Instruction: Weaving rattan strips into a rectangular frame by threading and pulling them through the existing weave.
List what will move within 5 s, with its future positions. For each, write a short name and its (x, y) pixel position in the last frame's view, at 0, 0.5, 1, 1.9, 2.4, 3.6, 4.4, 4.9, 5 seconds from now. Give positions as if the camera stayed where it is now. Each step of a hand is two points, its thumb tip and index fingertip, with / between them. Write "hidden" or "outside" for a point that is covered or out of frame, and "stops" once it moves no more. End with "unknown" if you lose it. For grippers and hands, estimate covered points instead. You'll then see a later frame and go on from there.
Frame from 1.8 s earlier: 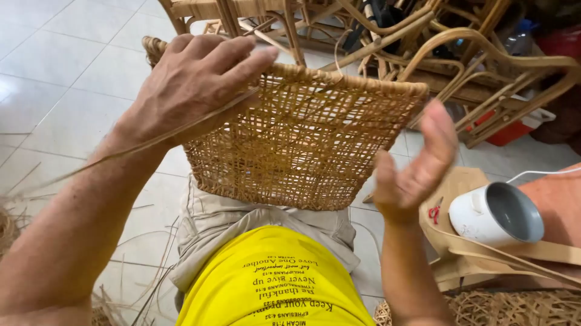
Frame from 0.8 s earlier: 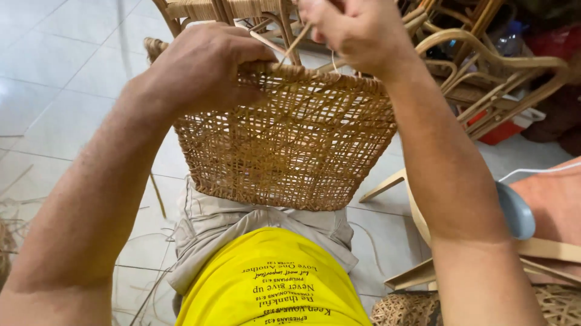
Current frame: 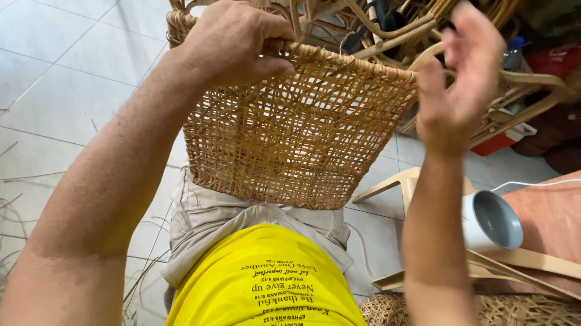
square woven rattan panel: (286, 131) (271, 113) (237, 192) (271, 155) (254, 176) (273, 165) (270, 154) stops
long thin rattan strip: (308, 31) (230, 52) (171, 67) (171, 67) (171, 67) (171, 67) (79, 160) (82, 182) (81, 171)
left hand: (289, 66)/(291, 38) (267, 31)/(265, 23) (189, 126)/(183, 123) (175, 187)/(181, 157) (181, 189)/(185, 177) (211, 214)/(211, 184) (184, 177)/(174, 174) (184, 182)/(171, 187) (186, 174)/(167, 180)
right hand: (425, 60)/(461, 12) (362, 164)/(346, 159) (339, 136)/(323, 149) (354, 113)/(351, 96) (317, 164)/(319, 154) (345, 161)/(345, 135) (226, 219)/(224, 189) (220, 221)/(219, 190) (219, 221)/(218, 189)

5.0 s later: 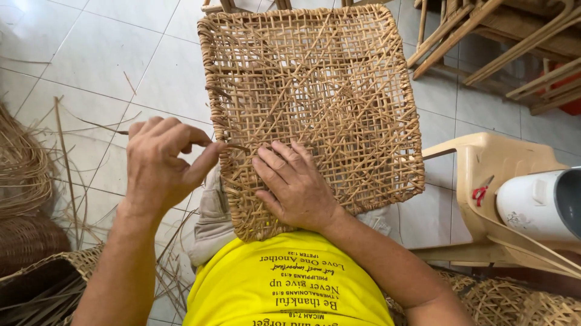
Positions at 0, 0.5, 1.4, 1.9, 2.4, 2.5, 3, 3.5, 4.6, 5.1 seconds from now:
long thin rattan strip: (123, 133) (128, 146) (124, 132) (134, 126) (147, 108) (155, 98) (147, 87) (128, 91) (225, 166) (199, 154)
left hand: (222, 142)/(202, 148) (216, 157)/(204, 164) (219, 136)/(203, 141) (239, 126)/(224, 131) (259, 130)/(243, 128) (264, 131)/(246, 126) (258, 124)/(245, 115) (233, 114)/(223, 103) (226, 180)/(218, 179) (213, 151)/(203, 151)

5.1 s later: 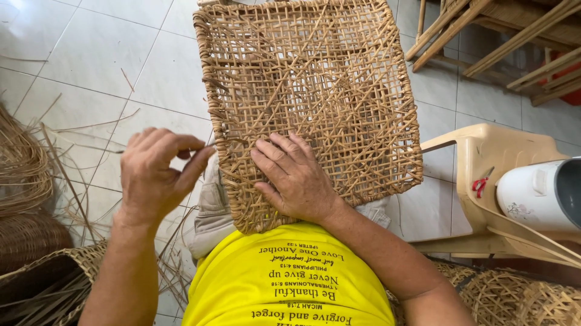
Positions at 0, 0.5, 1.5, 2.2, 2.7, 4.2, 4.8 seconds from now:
square woven rattan panel: (309, 110) (307, 109) (310, 111) (311, 117) (320, 117) stops
long thin rattan strip: (198, 149) (186, 106) (176, 117) (162, 126) (150, 144) (121, 134) (138, 114)
left hand: (209, 145)/(200, 146) (209, 111)/(198, 105) (180, 117)/(164, 112) (140, 132)/(138, 140) (124, 164)/(125, 156) (71, 176)/(66, 167) unknown
right hand: (255, 185)/(252, 152) (254, 184)/(251, 151) (281, 162)/(273, 145) (219, 211)/(207, 181) (216, 165)/(214, 110) (242, 106)/(235, 104) (350, 148)/(346, 135)

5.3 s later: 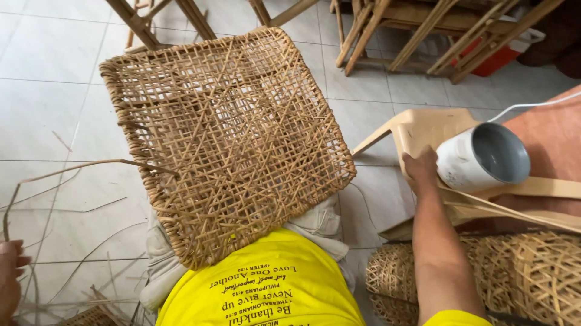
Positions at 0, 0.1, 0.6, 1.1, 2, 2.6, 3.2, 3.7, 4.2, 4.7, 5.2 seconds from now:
square woven rattan panel: (229, 145) (229, 145) (229, 145) (229, 145) (229, 145) (229, 145) (229, 145) (229, 145) (229, 145) (229, 145) (211, 158)
long thin rattan strip: (73, 168) (69, 174) (52, 179) (73, 151) (125, 140) (107, 129) (131, 144) (146, 159) (36, 163) (36, 163) (31, 177)
red-handled scissors: (421, 152) (422, 151) (398, 160) (338, 183) (179, 279) (176, 280) (184, 273) (170, 269) (270, 231) (407, 148) (413, 150)
left hand: (4, 245)/(22, 243) outside/(15, 253) (34, 264)/(43, 260) (137, 258)/(140, 250) (141, 238)/(134, 231) (143, 233)/(131, 223) (144, 245)/(142, 238) (156, 251)/(156, 250) (66, 234)/(59, 227) (143, 199)/(120, 168) (143, 183)/(136, 181)
right hand: (405, 156)/(423, 151) (403, 160)/(416, 157) (410, 168)/(407, 161) (362, 200)/(374, 201) (208, 288)/(204, 282) (198, 293)/(197, 282) (205, 291)/(203, 271) (198, 293)/(200, 266) (274, 241)/(264, 230) (409, 154)/(409, 161) (409, 159)/(419, 169)

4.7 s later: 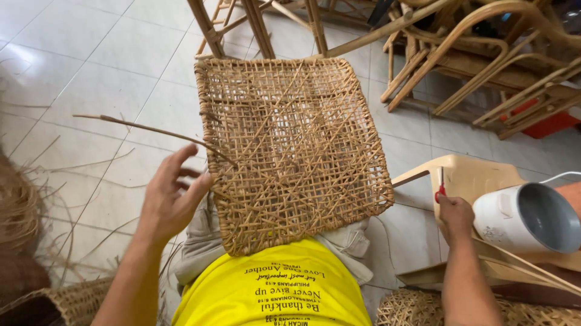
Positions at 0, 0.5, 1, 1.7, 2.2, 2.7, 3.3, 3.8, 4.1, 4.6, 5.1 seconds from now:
square woven rattan panel: (292, 152) (283, 153) (298, 146) (290, 142) (267, 139) (266, 143) (268, 142) (261, 140) (255, 135) (262, 124) (266, 116)
long thin rattan strip: (154, 130) (147, 134) (159, 141) (144, 146) (131, 154) (132, 155) (133, 158) (129, 159) (125, 164) (130, 168) (141, 174)
left hand: (211, 176)/(194, 146) (211, 163)/(206, 160) (209, 157)/(202, 154) (215, 162)/(209, 154) (206, 162)/(201, 156) (210, 166)/(206, 160) (206, 165)/(202, 159) (205, 166)/(200, 161) (199, 167)/(194, 162) (195, 172)/(192, 168) (194, 178)/(191, 177)
right hand: (442, 197)/(440, 204) (438, 203)/(446, 215) (414, 207)/(431, 203) (380, 204)/(379, 200) (386, 200)/(387, 196) (381, 201)/(382, 200) (400, 194)/(401, 191) (398, 169)/(402, 163) (406, 160)/(409, 156) (407, 93)/(405, 96) (358, 77)/(354, 93)

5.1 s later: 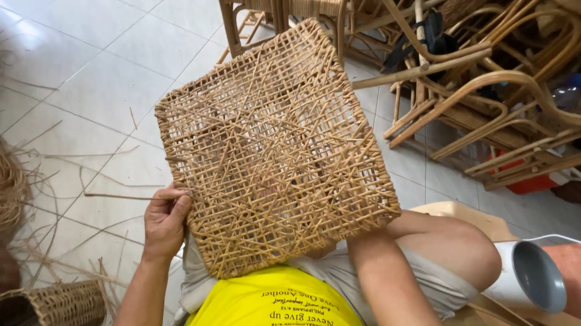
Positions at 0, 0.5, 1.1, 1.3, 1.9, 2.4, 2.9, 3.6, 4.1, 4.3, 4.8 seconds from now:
square woven rattan panel: (277, 158) (279, 158) (280, 164) (285, 173) (275, 175) (290, 184) (287, 199) (360, 247) (354, 217) (322, 200) (265, 188)
long thin rattan strip: (132, 197) (131, 195) (135, 182) (137, 182) (127, 190) (143, 181) (124, 173) (205, 161) (226, 144) (129, 150) (87, 159)
red-handled scissors: hidden hidden (462, 218) (454, 257) (447, 259) (450, 269) (457, 288) stops
left hand: (186, 201)/(184, 199) (188, 201)/(186, 200) (193, 196)/(189, 191) (193, 199)/(191, 194) (179, 204)/(176, 199) (193, 198)/(191, 195) (201, 202)/(197, 194) (268, 218)/(265, 206) (280, 195)/(268, 182) (221, 201)/(212, 186) (171, 185)/(161, 179)
right hand: (368, 120)/(362, 135) (369, 119)/(368, 128) (473, 229)/(470, 222) (461, 267)/(464, 256) (455, 262)/(455, 264) (434, 245)/(446, 247) (365, 206)/(384, 175) (453, 273)/(466, 231) (425, 245)/(457, 213) (411, 231)/(443, 194) (348, 184)/(365, 145)

